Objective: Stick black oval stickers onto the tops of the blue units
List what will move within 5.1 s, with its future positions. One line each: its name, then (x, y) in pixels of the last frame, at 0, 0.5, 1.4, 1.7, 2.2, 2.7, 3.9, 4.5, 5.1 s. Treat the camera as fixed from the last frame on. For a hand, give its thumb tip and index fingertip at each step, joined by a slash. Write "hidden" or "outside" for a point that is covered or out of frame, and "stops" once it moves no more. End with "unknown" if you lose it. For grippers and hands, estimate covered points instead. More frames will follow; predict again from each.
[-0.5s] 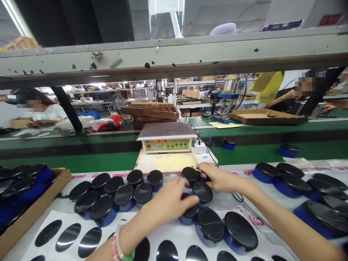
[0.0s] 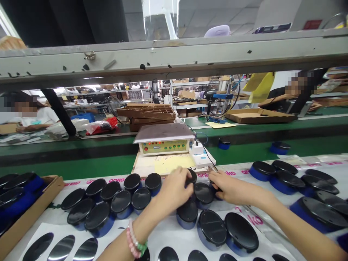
blue unit with black top: (190, 177) (188, 168) (164, 206) (169, 205) stops
blue unit with black top: (217, 190) (221, 180) stops
blue unit with black top: (204, 195) (204, 195) (201, 194) (200, 177) (202, 175) stops
blue unit with black top: (187, 212) (187, 212) (187, 212) (189, 212) (194, 187) stops
blue unit with black top: (212, 229) (212, 229) (212, 229) (212, 229) (214, 231) (208, 212) (206, 214) stops
blue unit with black top: (241, 233) (241, 233) (241, 233) (241, 233) (240, 228) (227, 203) stops
blue unit with black top: (224, 144) (224, 144) (224, 144) (224, 144) (224, 144) (224, 144) (187, 179) (186, 177) (186, 181)
left hand: (193, 188)/(194, 178) (192, 179)/(189, 158) (162, 217)/(167, 194) (182, 227)/(192, 191) (203, 239)/(217, 201) (215, 233)/(210, 192) (183, 166)/(190, 166) (199, 190)/(190, 160) (185, 192)/(192, 186)
right hand: (222, 191)/(217, 188) (188, 170)/(189, 166) (211, 202)/(207, 193) (201, 181)/(203, 175) (248, 241)/(243, 232) (222, 158)/(224, 155) (214, 190)/(212, 200) (201, 181)/(198, 189) (201, 186)/(198, 191)

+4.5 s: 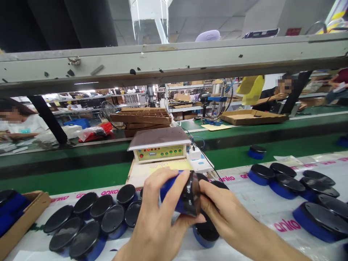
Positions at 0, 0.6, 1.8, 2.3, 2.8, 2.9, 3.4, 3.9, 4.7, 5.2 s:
blue unit with black top: (181, 193) (182, 198) (175, 205) outside (241, 251) stops
blue unit with black top: (257, 152) (257, 152) hidden (239, 134) (219, 203) (199, 190) (193, 186) (189, 186) (193, 188) (191, 188)
left hand: (196, 207)/(185, 174) (181, 210)/(188, 206) (172, 215)/(181, 192) outside/(267, 249) (192, 172)/(206, 172) (180, 166)/(205, 176) (176, 165)/(198, 171) (175, 163)/(193, 167) (201, 202)/(197, 171) (187, 206)/(204, 200)

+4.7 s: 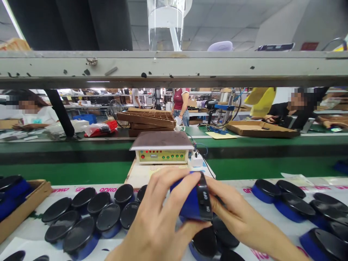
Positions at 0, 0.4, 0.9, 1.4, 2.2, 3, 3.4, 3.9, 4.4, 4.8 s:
blue unit with black top: (155, 240) (155, 240) (155, 240) (155, 240) (155, 240) (142, 245) (141, 247) (139, 243) (136, 238) (136, 238)
blue unit with black top: (203, 244) (203, 244) (203, 244) (203, 244) (198, 227) (200, 229) (199, 229) (204, 232) (203, 228) (202, 228)
blue unit with black top: (226, 233) (226, 233) (226, 233) (226, 233) hidden hidden hidden (232, 237) hidden hidden
blue unit with black top: (193, 196) (191, 197) (187, 214) outside outside stops
left hand: (199, 213)/(198, 180) (184, 214)/(203, 210) (190, 225)/(192, 180) outside (185, 219)/(191, 190) (165, 222)/(158, 209) (169, 233)/(161, 210) (172, 256)/(176, 217) (206, 231)/(202, 206) (181, 224)/(186, 194)
right hand: (202, 195)/(193, 196) (205, 198)/(197, 203) (205, 220)/(202, 223) (329, 129)/(324, 157) (199, 225)/(200, 223) (194, 224)/(200, 227) (194, 223)/(200, 228) (220, 230)/(228, 237) (212, 254)/(210, 246) (202, 236)/(206, 227)

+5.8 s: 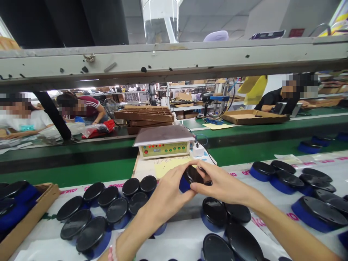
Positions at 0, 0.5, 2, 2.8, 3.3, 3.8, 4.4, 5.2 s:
blue unit with black top: hidden hidden (204, 173) (203, 181) stops
blue unit with black top: (191, 179) (188, 181) (194, 184) (192, 191) stops
blue unit with black top: (243, 243) (243, 243) (243, 243) (245, 247) (237, 243) (234, 237) stops
blue unit with black top: (219, 249) (219, 249) hidden hidden hidden hidden hidden outside
left hand: (195, 189)/(195, 162) (191, 191)/(192, 168) (195, 197)/(198, 176) outside/(266, 226) outside/(243, 228) outside outside outside/(199, 243)
right hand: (193, 183)/(190, 173) (184, 181)/(194, 179) (203, 178)/(207, 173) (231, 143)/(239, 147) (318, 157)/(316, 157) outside outside unknown

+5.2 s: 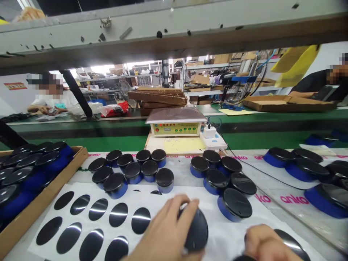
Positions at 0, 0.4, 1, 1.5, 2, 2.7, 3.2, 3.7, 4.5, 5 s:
blue unit with black top: (165, 180) (165, 180) (165, 180) (165, 180) (165, 180) (167, 178) (191, 242) (196, 246) stops
blue unit with black top: (192, 228) (186, 253) (185, 254) (185, 254) (190, 256) (187, 182) stops
black oval sticker: (201, 249) (189, 251) (186, 251) (187, 252) (190, 253) (187, 179) stops
black oval sticker: hidden hidden hidden hidden hidden hidden hidden (214, 259) (196, 242) (196, 242)
left hand: (199, 243)/(202, 199) outside/(174, 211) outside/(183, 225) outside/(183, 225) outside/(185, 223) (181, 189)/(177, 166) outside/(195, 218) outside/(185, 207) outside/(189, 209) outside/(189, 208)

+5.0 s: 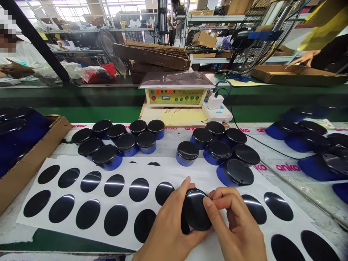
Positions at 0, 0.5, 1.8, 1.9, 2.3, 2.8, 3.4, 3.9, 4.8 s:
blue unit with black top: (196, 210) (184, 203) (164, 183) stops
blue unit with black top: (246, 155) (246, 155) (257, 158) (257, 158) (265, 157) (176, 129) (170, 136) stops
blue unit with black top: (235, 173) (235, 173) (235, 173) (235, 173) (235, 173) (235, 173) (219, 157) (246, 150) (246, 150)
blue unit with black top: (187, 153) (187, 153) (227, 163) (227, 162) (229, 162) (181, 159) (180, 163) (175, 165) (175, 165)
black oval sticker: (188, 150) (188, 150) (229, 161) (229, 160) (231, 160) (182, 157) (181, 162) (175, 162) (175, 162)
black oval sticker: (197, 209) (186, 202) hidden hidden hidden hidden hidden (150, 167) (150, 167)
left hand: (202, 226)/(189, 178) (188, 211)/(196, 185) (226, 179)/(238, 153) (225, 179)/(239, 153) (231, 177)/(243, 142) (194, 169)/(192, 145) (203, 183)/(191, 153) (225, 229)/(235, 198) (178, 139)/(184, 127)
right hand: (210, 201)/(214, 212) (237, 189)/(236, 179) (255, 155)/(244, 148) (256, 156)/(245, 151) (263, 151)/(254, 149) (168, 129)/(173, 124) (220, 167)/(214, 149) (245, 179)/(233, 173) unknown

